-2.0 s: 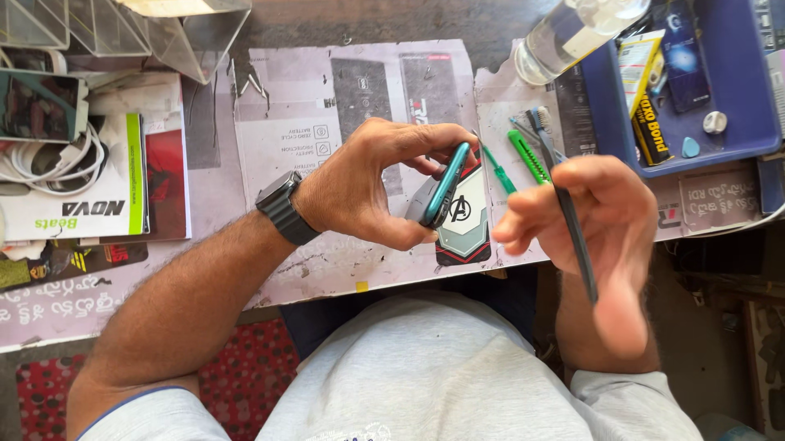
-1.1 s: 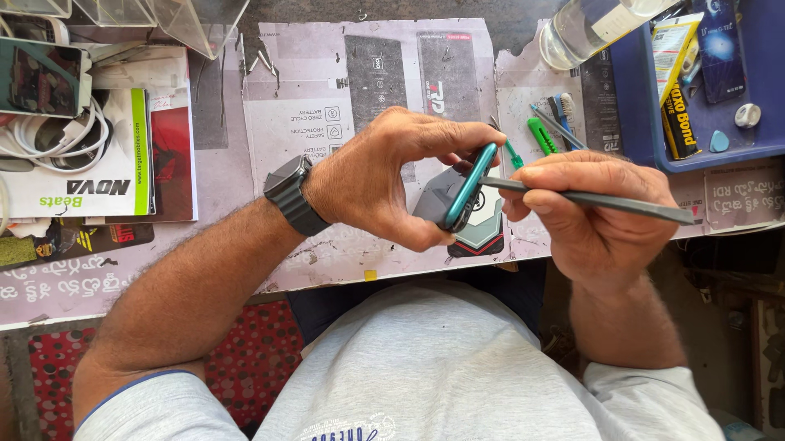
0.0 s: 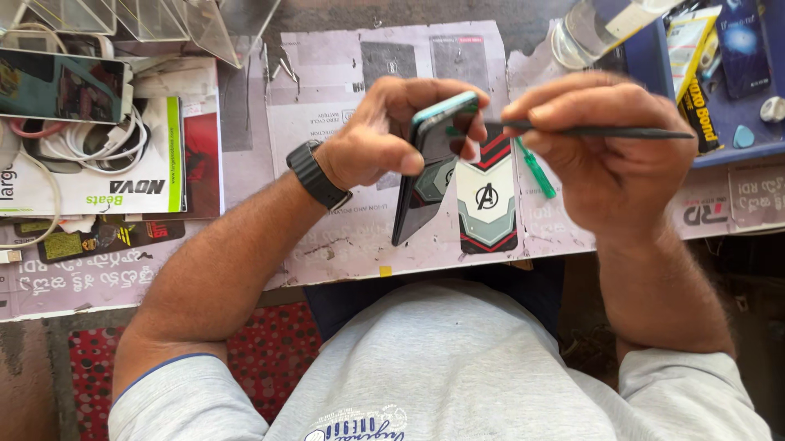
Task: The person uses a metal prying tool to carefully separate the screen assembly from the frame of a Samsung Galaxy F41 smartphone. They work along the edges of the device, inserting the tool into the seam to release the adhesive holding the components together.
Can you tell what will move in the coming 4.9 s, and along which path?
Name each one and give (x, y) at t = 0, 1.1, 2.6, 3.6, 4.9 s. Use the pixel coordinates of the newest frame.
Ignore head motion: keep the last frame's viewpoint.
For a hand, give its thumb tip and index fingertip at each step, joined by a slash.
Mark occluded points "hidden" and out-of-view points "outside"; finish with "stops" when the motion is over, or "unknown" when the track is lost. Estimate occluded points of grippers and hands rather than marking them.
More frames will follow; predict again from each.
teal Samsung smartphone: (432, 165) (446, 188) (454, 190) (449, 158) (443, 157)
black spudger stick: (589, 130) (560, 187) (558, 148) (510, 199) (499, 229)
left hand: (417, 168)/(476, 106) (440, 208)/(504, 136) (455, 213)/(511, 140) (463, 151)/(466, 81) (465, 127)/(453, 112)
right hand: (528, 137)/(543, 113) (502, 182)/(509, 174) (499, 172)/(517, 151) (468, 203)/(486, 186) (466, 213)/(488, 211)

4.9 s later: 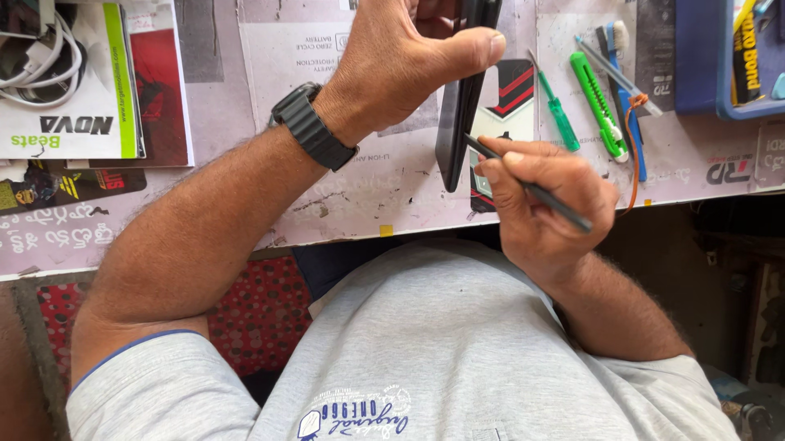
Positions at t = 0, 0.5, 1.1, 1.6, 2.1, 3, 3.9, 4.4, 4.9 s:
black spudger stick: (527, 184) (533, 186) (536, 187) (516, 205) (546, 158) (520, 203) (550, 163) (546, 172) (544, 170)
left hand: (498, 48)/(482, 26) (500, 53)/(487, 36) (506, 45)/(476, 57) (493, 44)/(478, 40) (489, 33)/(479, 21) (492, 40)/(473, 35) (484, 36)/(468, 19) (490, 43)/(475, 11) (491, 36)/(478, 10)
right hand: (488, 162)/(516, 161) (494, 174)/(509, 170) (495, 176)/(515, 173) (480, 183)/(504, 180) (498, 152)/(499, 150) (481, 176)/(478, 157) (503, 156)/(492, 146) (491, 167)/(504, 158) (484, 161)/(497, 151)

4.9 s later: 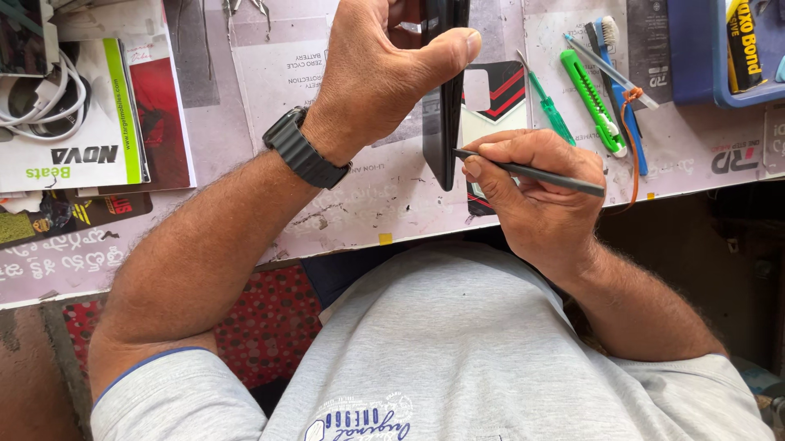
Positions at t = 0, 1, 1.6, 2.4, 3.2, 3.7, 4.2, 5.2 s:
black spudger stick: (530, 172) (529, 167) (527, 177) (535, 145) (539, 149) (514, 170) (517, 202) (522, 181)
left hand: (469, 44)/(456, 18) (472, 49)/(454, 23) (472, 48)/(450, 24) (476, 57)/(451, 25) (480, 55)/(456, 5) (481, 59)/(456, 13) (474, 47)/(453, 43) (473, 46)/(456, 20)
right hand: (471, 166)/(482, 155) (467, 168)/(482, 160) (469, 168)/(480, 161) (534, 145)/(551, 135) (520, 144)/(509, 137) (484, 161)/(474, 148) (505, 189)/(481, 177) (511, 165)/(490, 154)

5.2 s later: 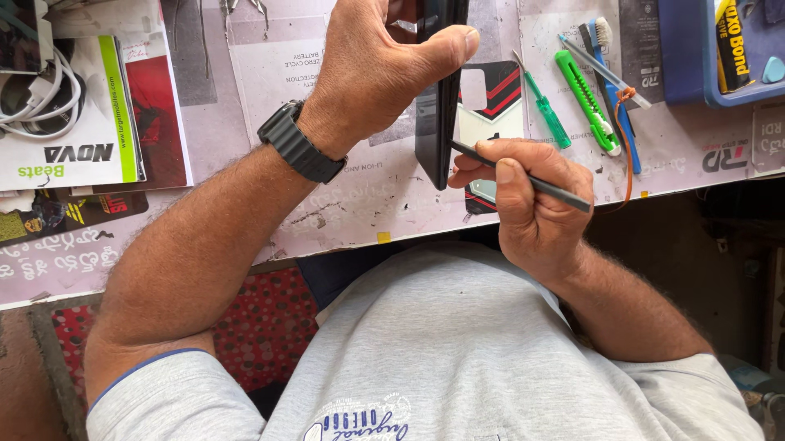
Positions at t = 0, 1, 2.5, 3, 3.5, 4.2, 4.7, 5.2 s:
teal Samsung smartphone: (438, 88) (442, 94) (442, 100) (439, 98) (440, 88) (442, 72) (451, 76) (414, 74)
black spudger stick: (520, 176) (510, 193) (508, 206) (497, 215) (537, 215) (519, 180) (512, 197) (489, 122)
left hand: (470, 41)/(453, 15) (478, 47)/(457, 32) (459, 51)/(477, 48) (450, 49)/(476, 38) unknown
right hand: (509, 160)/(487, 149) (499, 181)/(479, 168) (468, 195)/(466, 180) (459, 192)/(460, 181) (492, 207)/(484, 190) (480, 167)/(476, 159) (479, 180)/(484, 165) (489, 147)/(516, 95)

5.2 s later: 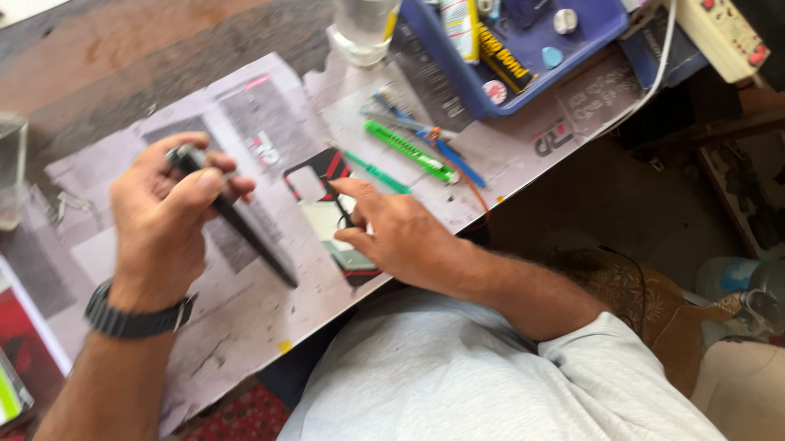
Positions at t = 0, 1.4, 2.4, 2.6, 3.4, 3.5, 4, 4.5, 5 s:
teal Samsung smartphone: (235, 218) (216, 201) (177, 230) (192, 236) (245, 217) (246, 217) (251, 220) (250, 220) (258, 223)
flat metal prying tool: hidden outside (472, 18) (390, 135) (353, 276) (352, 283) (336, 282) (339, 282) (345, 245)
yellow and white glue tube: (460, 25) outside (440, 15) (440, 15) hidden hidden hidden hidden hidden
dark blue galaxy-print card: (527, 10) outside hidden hidden hidden hidden hidden hidden hidden
left hand: (207, 172)/(206, 140) (187, 154)/(206, 132) (144, 180)/(162, 175) (153, 187)/(173, 190) (210, 174)/(232, 165) (210, 173)/(231, 165) (215, 173)/(231, 168) (213, 173)/(230, 166) (221, 177)/(236, 168)
right hand: (337, 236)/(336, 189) outside (453, 38)/(448, 38) (399, 140)/(390, 140) (331, 279)/(327, 270) (328, 286)/(323, 275) (308, 279)/(300, 269) (315, 281)/(302, 273) (306, 257)/(297, 244)

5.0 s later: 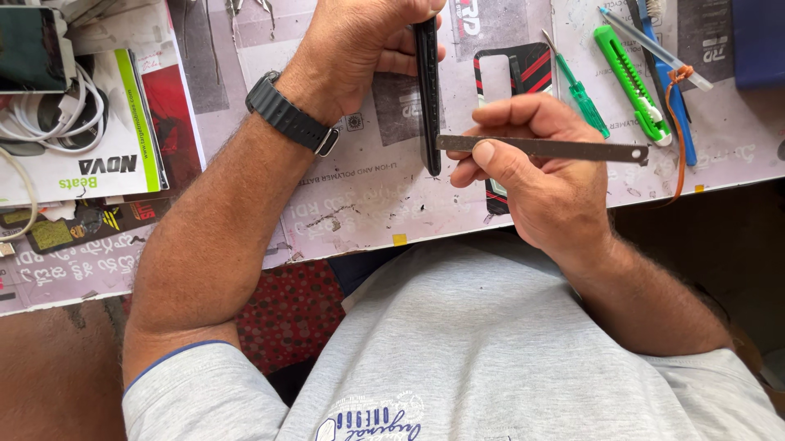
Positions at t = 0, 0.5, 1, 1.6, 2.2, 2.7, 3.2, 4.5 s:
teal Samsung smartphone: (428, 83) (429, 82) (430, 81) (431, 78) (429, 79) (429, 78) (429, 78) (467, 42)
flat metal prying tool: (542, 148) (530, 167) (525, 183) (513, 197) (501, 203) (497, 207) (494, 206) (531, 191)
left hand: (429, 5)/(431, 6) (431, 1)/(431, 5) (430, 2)/(428, 5) outside/(431, 10) (429, 2)/(431, 8) (428, 2)/(430, 7) (430, 3)/(430, 8) (455, 64)/(467, 17)
right hand: (485, 144)/(480, 125) (490, 158)/(464, 167) (485, 167)/(453, 170) (471, 160)/(464, 149) (467, 165)/(462, 146) (465, 169)/(459, 148) (465, 167)/(457, 148) (486, 155)/(480, 139)

